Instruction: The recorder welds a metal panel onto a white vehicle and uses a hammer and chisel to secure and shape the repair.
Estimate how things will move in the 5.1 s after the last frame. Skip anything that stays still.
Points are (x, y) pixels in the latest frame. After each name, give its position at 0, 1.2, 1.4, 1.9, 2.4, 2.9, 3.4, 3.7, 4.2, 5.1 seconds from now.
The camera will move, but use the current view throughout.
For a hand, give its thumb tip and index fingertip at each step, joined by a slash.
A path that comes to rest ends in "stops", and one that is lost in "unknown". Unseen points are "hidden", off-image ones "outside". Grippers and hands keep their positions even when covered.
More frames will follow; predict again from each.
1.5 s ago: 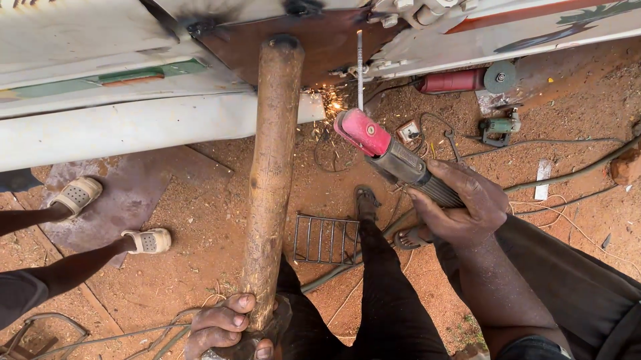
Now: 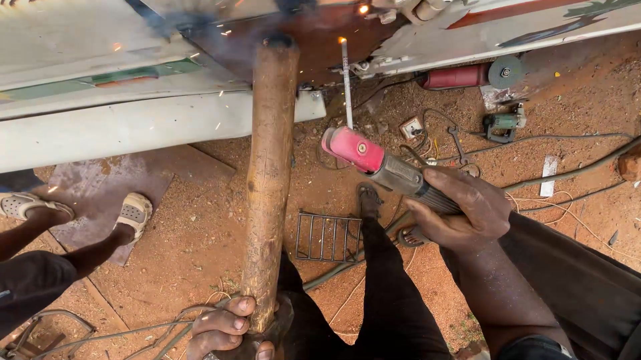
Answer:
red-tipped welding electrode holder: (393, 172) (399, 150) (398, 178) (400, 156) (399, 151) (398, 146) (393, 153) (395, 148) (393, 146) (375, 189)
right hand: (408, 193)/(434, 168) (411, 180)/(442, 151) (406, 195)/(432, 169) (409, 182)/(440, 157) (409, 178)/(440, 151) (409, 173)/(440, 146) (406, 177)/(436, 152) (407, 175)/(440, 149) (404, 173)/(436, 147) (387, 207)/(398, 182)

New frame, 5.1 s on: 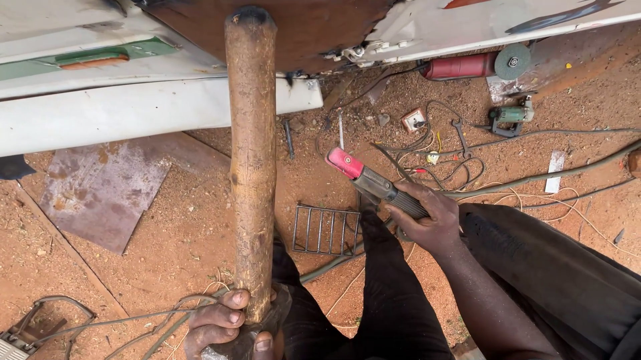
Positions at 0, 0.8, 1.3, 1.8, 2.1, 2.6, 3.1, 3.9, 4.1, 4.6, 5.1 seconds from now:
wooden-handled hammer: (253, 195) (293, 206) (303, 181) (293, 161) (288, 181) (291, 213) (265, 212) (294, 242) (304, 243) (318, 268) (322, 242)
red-tipped welding electrode holder: (377, 186) (380, 187) (387, 176) (385, 200) (366, 190) (322, 169) (330, 177) stops
blue steel chisel: (289, 139) (289, 139) (289, 139) (289, 139) (289, 139) (289, 139) (297, 165) (293, 173) (302, 194) (306, 235) (307, 241)
left hand: (261, 320)/(231, 325) (297, 321)/(269, 320) (295, 298)/(265, 301) (301, 233)/(279, 235) (296, 244)/(274, 243) (289, 257)/(284, 244) (276, 233)/(266, 222) (294, 212)/(293, 210) (289, 211)/(297, 210) (305, 234)/(321, 225) (313, 235)/(326, 231)
right hand: (389, 208)/(402, 183) (392, 207)/(401, 182) (395, 201)/(409, 182) (390, 212)/(405, 196) (377, 203)/(380, 181) (333, 181)/(326, 169) (290, 186)/(300, 183) (296, 197)/(294, 201) (307, 221)/(299, 217) (327, 271)/(320, 256) (335, 276)/(324, 262)

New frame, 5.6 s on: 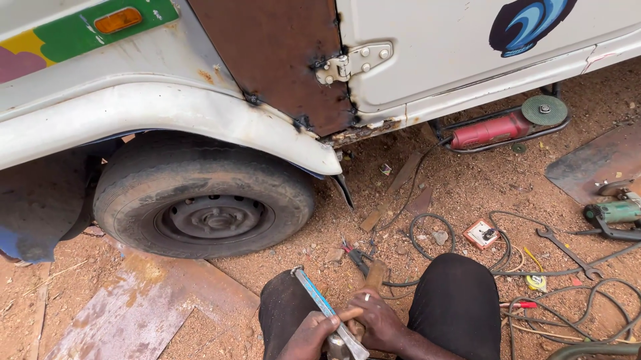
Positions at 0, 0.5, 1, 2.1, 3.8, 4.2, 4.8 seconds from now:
wooden-handled hammer: (353, 313) (359, 318) (366, 295) (408, 251) (399, 85) (416, 157) (375, 105)
blue steel chisel: (330, 313) (331, 273) (309, 67) (352, 37) hidden (352, 22) (357, 8)
left hand: (330, 314)/(350, 313) (311, 285)/(316, 266) (321, 116)/(314, 90) (367, 17)/(354, 9) unknown
right hand: (351, 327)/(342, 314) (354, 322)/(354, 299) (359, 318)/(360, 300) (403, 258)/(390, 237) (379, 109)/(379, 105) (384, 163)/(387, 133) (355, 132)/(363, 109)

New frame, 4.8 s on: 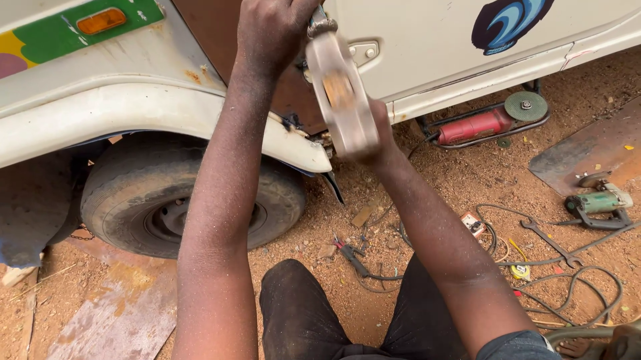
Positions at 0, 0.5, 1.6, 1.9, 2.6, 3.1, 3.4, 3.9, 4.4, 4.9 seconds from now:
wooden-handled hammer: (344, 105) (349, 237) (321, 287) stops
red-tipped welding electrode holder: (352, 257) (352, 257) (352, 257) (326, 267) (290, 208) (296, 144) (323, 86) (296, 25) (294, 25) (299, 21)
blue steel chisel: (319, 18) (295, 188) (277, 287) (286, 286) (304, 270) (307, 267) (311, 266) (315, 273) stops
left hand: (324, 8)/outside (314, 186)/(305, 183) (271, 291)/(277, 282) (281, 288)/(286, 285) (298, 277)/(304, 277) (299, 274)/(306, 273) (302, 275)/(305, 275) (306, 280)/(310, 280) stops
right hand: (328, 131)/(335, 109) (340, 240)/(344, 231) (312, 279)/(319, 274) (329, 284)/(338, 278) (301, 211)/(311, 212) (304, 165)/(306, 153) (313, 121)/(321, 94) (267, 69)/(299, 20) (271, 67)/(297, 18) (281, 59)/(292, 9)

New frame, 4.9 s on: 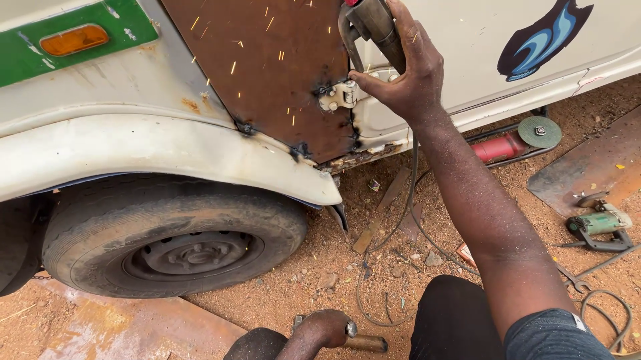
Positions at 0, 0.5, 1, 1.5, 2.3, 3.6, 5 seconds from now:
red-tipped welding electrode holder: (376, 25) (351, 133) (471, 211) (397, 185) (384, 55) (370, 44) (382, 49)
blue steel chisel: (349, 328) (340, 340) (338, 340) (338, 336) (342, 339) (343, 337) (340, 330)
left hand: (338, 340)/(340, 339) (329, 349)/(328, 349) (328, 348)/(331, 346) (326, 344)/(329, 345) (331, 349)/(333, 348) (333, 347)/(329, 349) (330, 341)/(331, 340)
right hand: (349, 73)/(394, 6) (363, 159)/(361, 113) (456, 236)/(471, 209) (399, 217)/(408, 169) (360, 86)/(388, 39) (344, 77)/(381, 25) (360, 100)/(398, 35)

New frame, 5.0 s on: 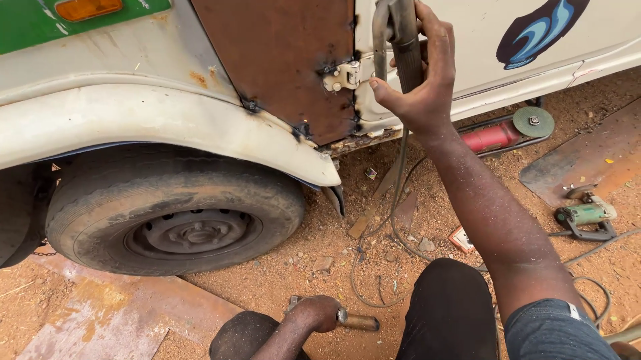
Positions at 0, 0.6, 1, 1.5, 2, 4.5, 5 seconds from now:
red-tipped welding electrode holder: (401, 30) (395, 17) (381, 13) (389, 24) (388, 19) (371, 23) (367, 27)
right hand: (375, 81)/(418, 15) (368, 61)/outside (358, 61)/outside (362, 71)/(404, 11) (360, 66)/(402, 4) (342, 52)/(369, 4) (335, 54)/(363, 5)

